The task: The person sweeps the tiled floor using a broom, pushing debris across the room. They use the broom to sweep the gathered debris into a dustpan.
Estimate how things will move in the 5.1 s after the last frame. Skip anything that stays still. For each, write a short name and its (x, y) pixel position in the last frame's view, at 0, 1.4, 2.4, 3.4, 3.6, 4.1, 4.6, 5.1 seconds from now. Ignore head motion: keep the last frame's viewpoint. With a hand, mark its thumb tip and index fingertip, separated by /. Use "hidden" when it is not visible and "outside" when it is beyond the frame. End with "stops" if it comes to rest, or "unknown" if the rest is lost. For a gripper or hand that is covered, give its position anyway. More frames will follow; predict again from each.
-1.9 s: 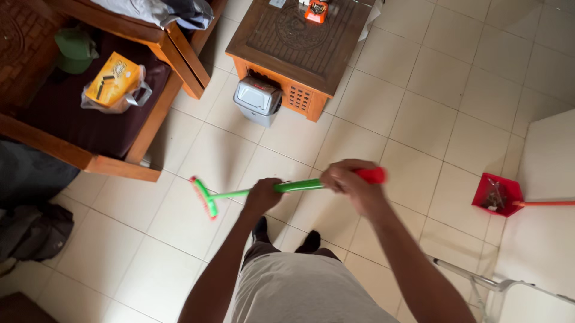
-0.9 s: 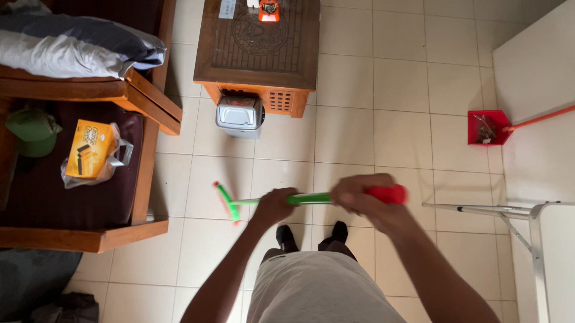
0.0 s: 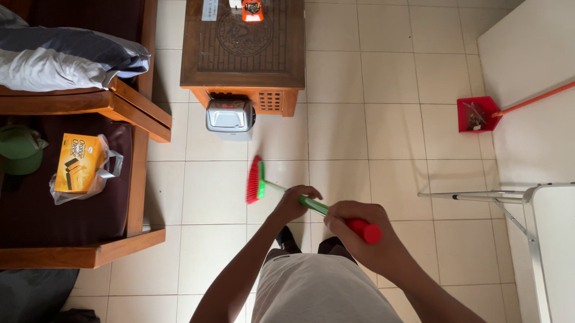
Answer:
green broom with red bristles: (307, 202) (322, 163) (313, 184) (315, 209) (350, 204) (388, 209) (379, 234) (447, 217)
left hand: (312, 200)/(320, 197) (322, 162)/(318, 158) (333, 178)/(317, 190) (317, 198)/(318, 202) (355, 194)/(356, 194) (380, 197)/(373, 205) (363, 225)/(366, 220) (423, 202)/(429, 201)
right hand: (332, 220)/(331, 225) (348, 189)/(356, 202) (395, 236)/(423, 235) (353, 203)/(363, 219) (399, 213)/(407, 228) (538, 171)/(495, 194) (434, 204)/(454, 216) (567, 216)/outside

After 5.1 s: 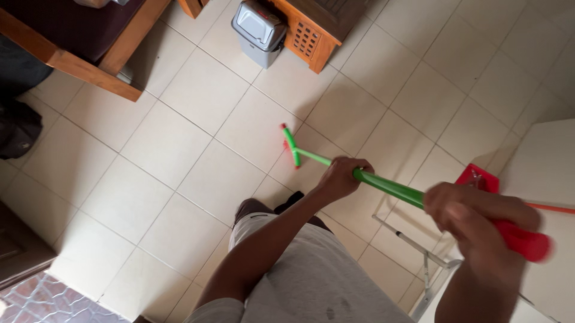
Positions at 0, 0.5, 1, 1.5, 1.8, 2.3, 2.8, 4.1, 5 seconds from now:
green broom with red bristles: (364, 177) (266, 157) (269, 131) (228, 81) (197, 62) (232, 88) (316, 121) (464, 171) (467, 181)
left hand: (363, 172)/(368, 174) (270, 159)/(268, 158) (292, 137)/(296, 138) (255, 100)/(252, 98) (210, 73)/(215, 74) (254, 107)/(255, 109) (334, 138)/(325, 142) (455, 174)/(451, 178) (457, 179)/(449, 185)
right hand: (457, 204)/(453, 228) (336, 136)/(332, 144) (276, 126)/(271, 140) (269, 72)/(267, 107) (217, 60)/(211, 64) (229, 81)/(229, 84) (312, 154)/(317, 158) (544, 200)/(532, 192) (552, 209)/(542, 219)

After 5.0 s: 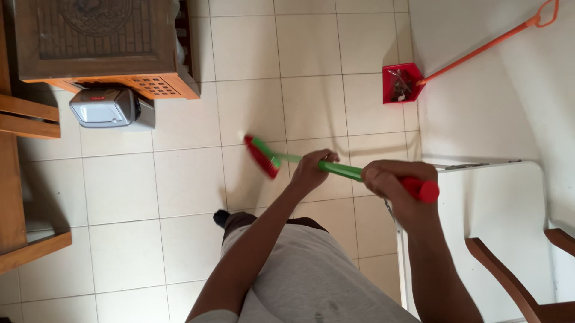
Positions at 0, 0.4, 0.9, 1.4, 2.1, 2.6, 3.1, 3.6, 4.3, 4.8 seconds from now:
green broom with red bristles: (329, 167) (340, 156) (247, 170) (276, 145) (268, 131) (318, 112) (383, 82) (402, 86) (417, 35) (417, 2)
left hand: (334, 153)/(334, 160) (350, 152)/(343, 157) (252, 174)/(254, 171) (297, 141)/(299, 146) (279, 145)/(281, 146) (326, 124)/(334, 125) (385, 102)/(383, 106) (394, 113)/(393, 115) (416, 63)/(408, 69) (406, 44)/(409, 44)
right hand: (383, 173)/(381, 189) (436, 181)/(421, 187) (307, 151)/(301, 162) (289, 167)/(283, 165) (348, 115)/(347, 147) (356, 109)/(347, 105) (446, 81)/(462, 97) (450, 62)/(456, 68) (444, 14)/(465, 22) outside

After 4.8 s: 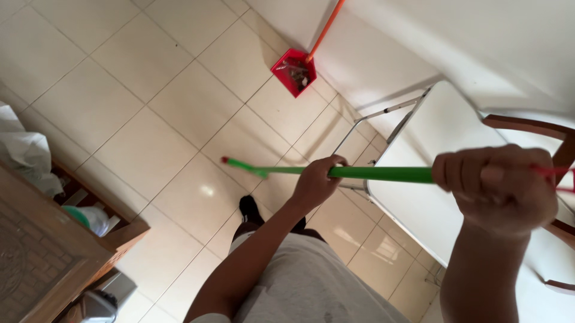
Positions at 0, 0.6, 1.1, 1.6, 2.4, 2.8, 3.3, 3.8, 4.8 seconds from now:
green broom with red bristles: (341, 172) (267, 154) (298, 142) (299, 136) (369, 98) (327, 89) (329, 76) (298, 72) (320, 51)
left hand: (345, 172)/(345, 168) (270, 147)/(276, 140) (305, 140)/(308, 137) (298, 136)/(304, 134) (362, 111)/(364, 111) (328, 92)/(335, 91) (338, 95)/(323, 108) (309, 78)/(299, 92) (325, 63)/(308, 75)
right hand: (488, 175)/(494, 193) (313, 137)/(305, 150) (406, 121)/(409, 154) (362, 100)/(369, 119) (464, 22)/(475, 47) (351, 97)/(371, 105) (399, 56)/(399, 63) (306, 70)/(324, 83) (341, 53)/(357, 66)

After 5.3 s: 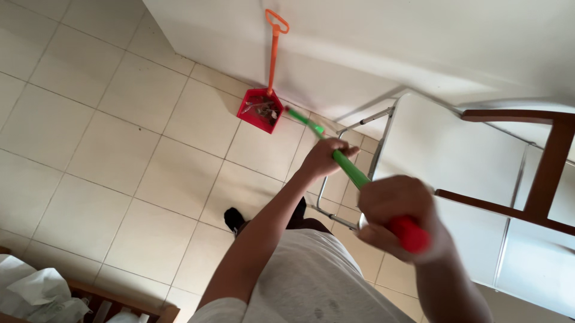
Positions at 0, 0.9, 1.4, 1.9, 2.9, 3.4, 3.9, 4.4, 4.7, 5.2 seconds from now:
green broom with red bristles: (342, 161) (372, 163) (352, 172) (312, 194) (248, 197) (226, 227) (214, 235) (217, 234) (203, 252) (206, 249)
left hand: (358, 152)/(341, 164) (373, 154)/(363, 169) (352, 164)/(348, 179) (317, 172)/(308, 190) (267, 167)/(267, 174) (240, 213)/(236, 209) (224, 215)/(229, 212) (234, 206)/(238, 206) (221, 228)/(222, 229) (217, 224)/(220, 219)
right hand: (360, 228)/(391, 235) (445, 175)/(435, 184) (391, 171)/(390, 181) (382, 210)/(387, 227) (236, 257)/(259, 256) (252, 170)/(275, 192) (200, 222)/(221, 236) (208, 281)/(228, 275) (199, 219)/(227, 232) (199, 237)/(216, 248)

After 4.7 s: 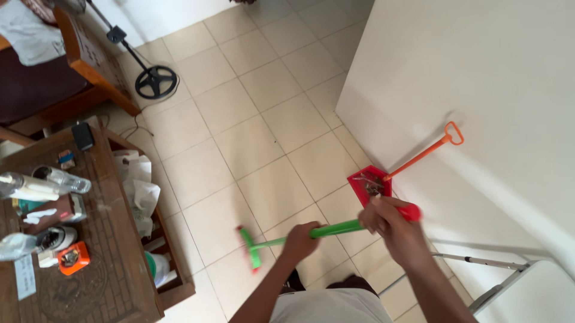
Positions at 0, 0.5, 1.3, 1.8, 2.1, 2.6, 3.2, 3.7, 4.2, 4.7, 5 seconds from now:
green broom with red bristles: (321, 231) (315, 233) (333, 230) (326, 241) (363, 230) (346, 237) (251, 246) (294, 214) (293, 214) (240, 225) (282, 217)
left hand: (326, 230)/(324, 231) (316, 225)/(321, 224) (336, 229)/(334, 224) (328, 231)/(331, 231) (373, 215)/(375, 216) (355, 234)/(356, 230) (257, 245)/(261, 242) (317, 206)/(321, 207) (315, 219)/(317, 216) (247, 227)/(248, 226) (294, 213)/(294, 214)
right hand: (377, 203)/(386, 228) (355, 216)/(358, 234) (411, 202)/(420, 222) (362, 233)/(368, 248) (385, 259)/(389, 266) (409, 280)/(425, 286) (274, 232)/(276, 245) (273, 235)/(280, 242) (307, 247)/(319, 253) (276, 208)/(275, 219) (311, 212)/(308, 220)

